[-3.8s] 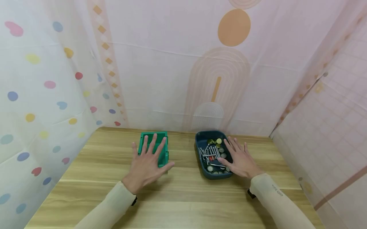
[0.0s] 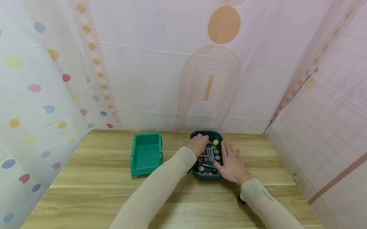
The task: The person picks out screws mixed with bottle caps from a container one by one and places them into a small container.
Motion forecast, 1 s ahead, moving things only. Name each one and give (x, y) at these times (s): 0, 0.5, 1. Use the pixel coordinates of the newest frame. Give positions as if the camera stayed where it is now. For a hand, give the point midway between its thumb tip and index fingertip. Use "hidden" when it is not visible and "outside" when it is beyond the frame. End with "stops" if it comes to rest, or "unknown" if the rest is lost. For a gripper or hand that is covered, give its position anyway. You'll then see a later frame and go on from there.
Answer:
left hand: (197, 144) (193, 142) (180, 139)

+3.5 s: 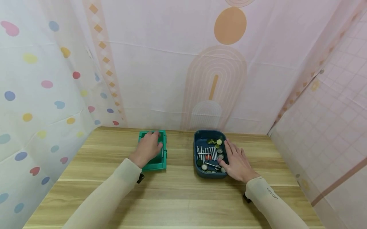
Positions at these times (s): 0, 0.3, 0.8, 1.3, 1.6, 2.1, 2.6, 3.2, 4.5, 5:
left hand: (153, 139) (161, 138) (181, 143) (196, 148) (202, 152) (205, 157) (207, 159) (207, 160) (206, 152) (204, 151)

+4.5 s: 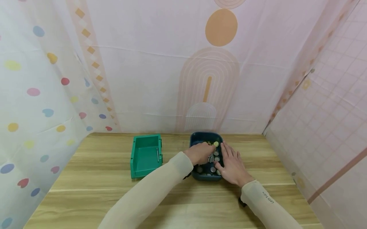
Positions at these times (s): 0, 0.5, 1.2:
left hand: (202, 155) (201, 154) (186, 146)

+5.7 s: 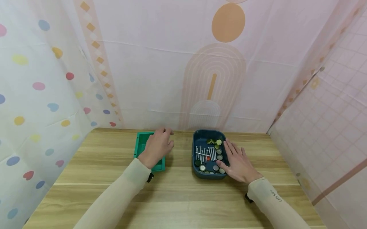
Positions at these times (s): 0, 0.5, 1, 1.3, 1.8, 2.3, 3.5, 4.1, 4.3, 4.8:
left hand: (163, 137) (179, 141) (189, 145) (194, 147) (202, 147) (201, 151) (200, 148) (200, 149) stops

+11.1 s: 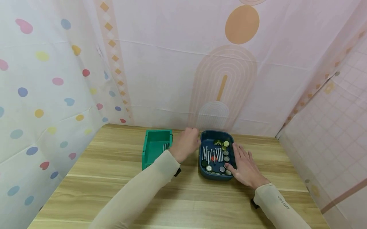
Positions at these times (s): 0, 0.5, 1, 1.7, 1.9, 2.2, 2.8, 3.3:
long silver screw: (214, 157) (214, 157) hidden hidden hidden hidden hidden (210, 142)
left hand: (190, 139) (206, 148) (210, 147) (210, 153) (208, 156) (208, 154) (207, 150) (200, 144)

